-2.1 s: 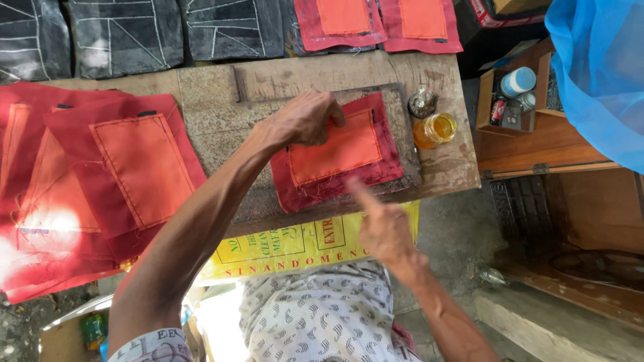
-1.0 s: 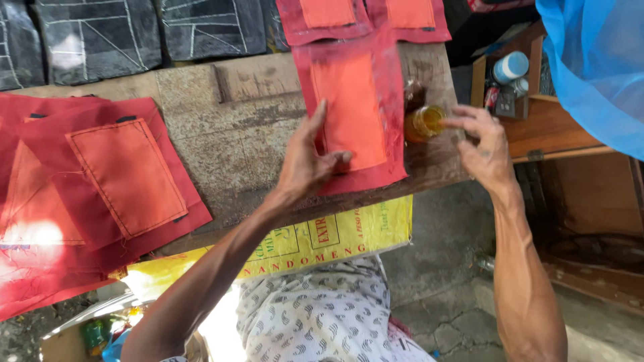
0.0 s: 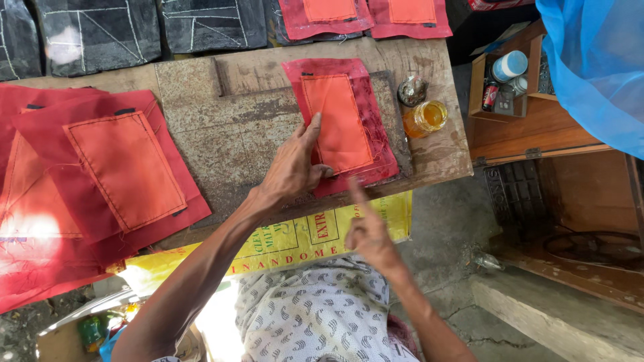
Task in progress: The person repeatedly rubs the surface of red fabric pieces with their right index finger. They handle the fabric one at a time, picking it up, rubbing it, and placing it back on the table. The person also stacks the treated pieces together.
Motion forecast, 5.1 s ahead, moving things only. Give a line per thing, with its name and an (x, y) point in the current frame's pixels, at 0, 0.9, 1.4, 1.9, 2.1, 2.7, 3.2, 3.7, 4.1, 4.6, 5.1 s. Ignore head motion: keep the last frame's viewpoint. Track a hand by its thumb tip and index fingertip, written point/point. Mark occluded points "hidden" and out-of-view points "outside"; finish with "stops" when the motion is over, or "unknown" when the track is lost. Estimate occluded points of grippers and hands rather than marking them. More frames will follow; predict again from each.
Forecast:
red fabric piece with orange pocket: (338, 123) (339, 123) (338, 128) (339, 125) (337, 126) (339, 128) (337, 126) (337, 123) (314, 72) (335, 152) (332, 153)
left hand: (327, 170)/(313, 112) (315, 156)/(313, 112) (315, 156)/(312, 113) (314, 157)/(312, 114) (314, 157)/(313, 114) (315, 153)/(314, 113) (329, 89)/(284, 27) (311, 81)/(317, 72) (275, 65)/(277, 20) (302, 161)/(301, 152) (295, 166)/(290, 145)
right hand: (357, 230)/(358, 178) (341, 233)/(332, 179) (390, 218)/(389, 166) (404, 222)/(393, 171) (374, 232)/(349, 185) (342, 235)/(322, 184) (361, 236)/(343, 192) (447, 154)/(429, 134) (448, 149)/(430, 122) (457, 151)/(440, 120) (380, 223)/(387, 173)

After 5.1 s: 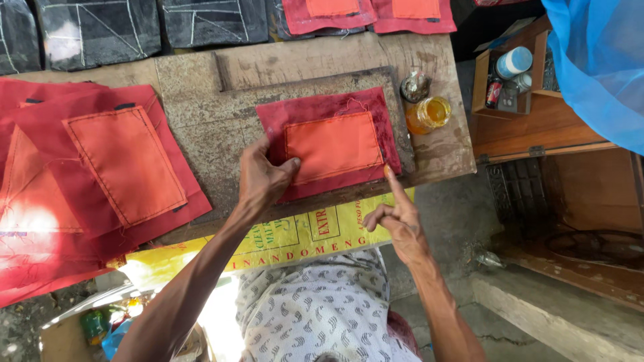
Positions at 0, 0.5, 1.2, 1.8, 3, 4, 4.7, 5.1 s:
red fabric piece with orange pocket: (332, 147) (332, 148) (330, 150) (330, 151) (329, 150) (330, 157) (350, 159) (260, 68)
left hand: (295, 160)/(290, 139) (291, 162)/(284, 140) (283, 152)/(274, 127) (282, 152)/(273, 131) (283, 151)/(274, 130) (283, 145)/(273, 109) (336, 146)/(344, 98) (258, 95)/(244, 50)
right hand: (381, 218)/(387, 168) (337, 232)/(340, 181) (316, 244)/(305, 186) (317, 242)/(302, 186) (352, 229)/(352, 175) (381, 237)/(361, 183) (398, 236)/(433, 192) (327, 116)/(332, 105)

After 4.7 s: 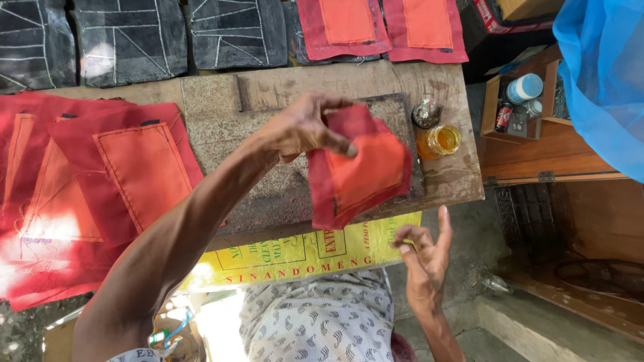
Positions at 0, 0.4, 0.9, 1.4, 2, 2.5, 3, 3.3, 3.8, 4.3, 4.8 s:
red fabric piece with orange pocket: (360, 169) (285, 82) outside (243, 10) (237, 11) stops
red fabric piece with orange pocket: (143, 176) (143, 176) (143, 176) (143, 176) (143, 176) (143, 176) (143, 176) (197, 198) (289, 184) (332, 117) (369, 125)
left hand: (348, 156)/(357, 111) (279, 106)/(266, 64) outside (213, 30)/outside (250, 32)/(236, 26) (66, 64)/(104, 93) (195, 281)/(209, 267) (155, 330)/(194, 301) (279, 194)/(272, 165) (340, 161)/(349, 87) (358, 162)/(351, 102)
right hand: (404, 246)/(439, 204) (340, 128)/(344, 117) outside (270, 16)/outside (269, 5)/outside (250, 112)/(251, 71) (195, 223)/(186, 158) (258, 190)/(255, 126) (380, 191)/(380, 145) (456, 154)/(438, 129) (465, 159)/(453, 128)

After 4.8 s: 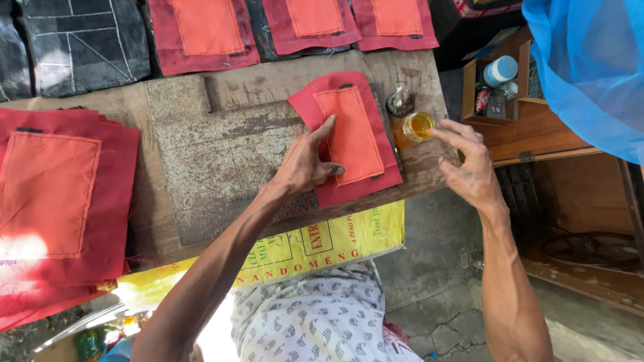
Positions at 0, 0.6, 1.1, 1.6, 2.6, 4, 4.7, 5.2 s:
red fabric piece with orange pocket: (348, 135) (344, 136) (346, 135) (345, 140) (347, 142) (354, 136) (348, 149) (272, 79)
left hand: (340, 173)/(328, 114) (330, 181)/(320, 118) (328, 167)/(319, 115) (321, 166)/(316, 117) (322, 168)/(317, 119) (318, 87)/(332, 77) (326, 103)/(339, 97) (253, 111)/(285, 53)
right hand: (444, 163)/(430, 134) (383, 237)/(391, 186) (334, 247)/(328, 202) (360, 238)/(366, 184) (378, 235)/(377, 183) (381, 229)/(368, 181) (368, 258)/(334, 221) (448, 161)/(427, 138)

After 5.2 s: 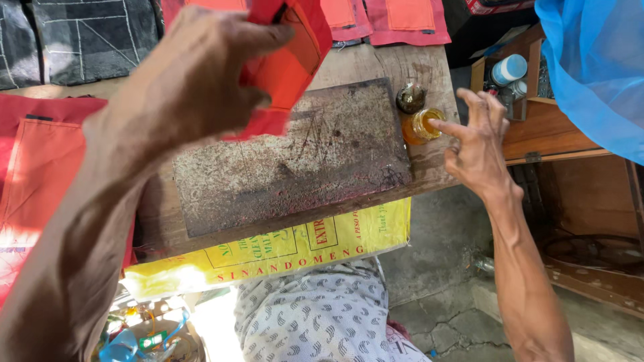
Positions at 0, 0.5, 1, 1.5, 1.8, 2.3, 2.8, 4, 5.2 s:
red fabric piece with orange pocket: (282, 60) (363, 126) (339, 145) (334, 148) (336, 144) (338, 143) (335, 144) stops
left hand: (263, 90)/(298, 30) (331, 174)/(326, 105) (317, 184)/(297, 131) (311, 187)/(292, 132) (313, 187)/(295, 131) (288, 168)/(280, 127) (291, 179)/(278, 125) (288, 184)/(274, 124) (290, 193)/(283, 132)
right hand: (457, 151)/(436, 127) (464, 148)/(448, 118) (482, 153)/(464, 129) (380, 230)/(389, 179) (373, 228)/(386, 178) (324, 241)/(320, 186) (379, 224)/(389, 171) (404, 215)/(406, 162) (466, 196)/(447, 189)

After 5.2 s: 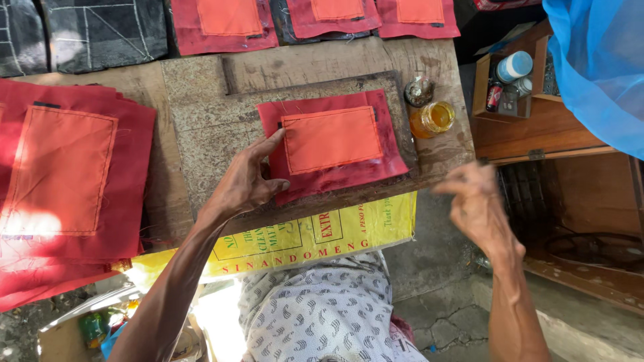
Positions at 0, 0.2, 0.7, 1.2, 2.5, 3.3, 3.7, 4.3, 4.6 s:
left hand: (287, 188)/(281, 126) (285, 189)/(280, 127) (288, 191)/(282, 129) (283, 188)/(284, 131) (302, 123)/(301, 71) (316, 112)/(331, 94) (318, 117)/(330, 112) (321, 115)/(334, 114) (318, 112)/(315, 115)
right hand: (465, 193)/(446, 186) (566, 183)/(584, 161) (341, 234)/(349, 174) (323, 230)/(333, 170) (332, 236)/(311, 183) (312, 243)/(287, 185) (313, 247)/(293, 189) (294, 234)/(273, 185) (299, 244)/(275, 212)

